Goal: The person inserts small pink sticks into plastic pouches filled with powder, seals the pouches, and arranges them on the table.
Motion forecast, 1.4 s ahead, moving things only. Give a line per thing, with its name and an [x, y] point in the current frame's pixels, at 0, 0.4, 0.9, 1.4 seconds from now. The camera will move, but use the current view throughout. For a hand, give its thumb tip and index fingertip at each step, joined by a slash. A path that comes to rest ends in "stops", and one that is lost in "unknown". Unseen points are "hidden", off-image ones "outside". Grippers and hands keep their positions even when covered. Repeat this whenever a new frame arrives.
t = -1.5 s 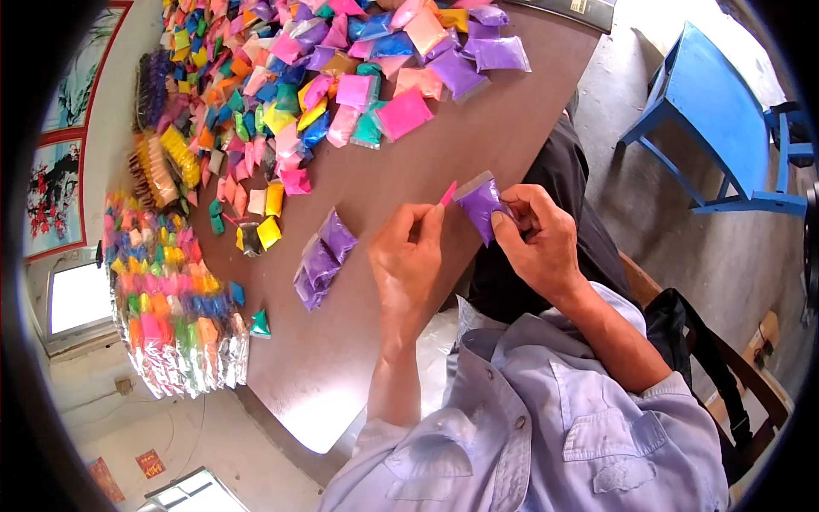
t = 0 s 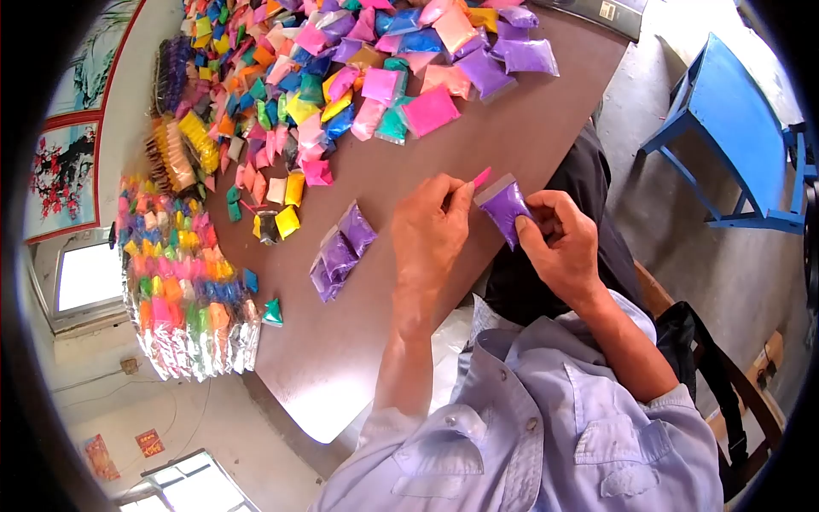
small pink stick: [481, 178] [481, 196] [485, 199] [510, 183]
left hand: [472, 189]/[464, 192] [468, 208]/[462, 212] [474, 210]/[466, 214] [495, 187]/[485, 187]

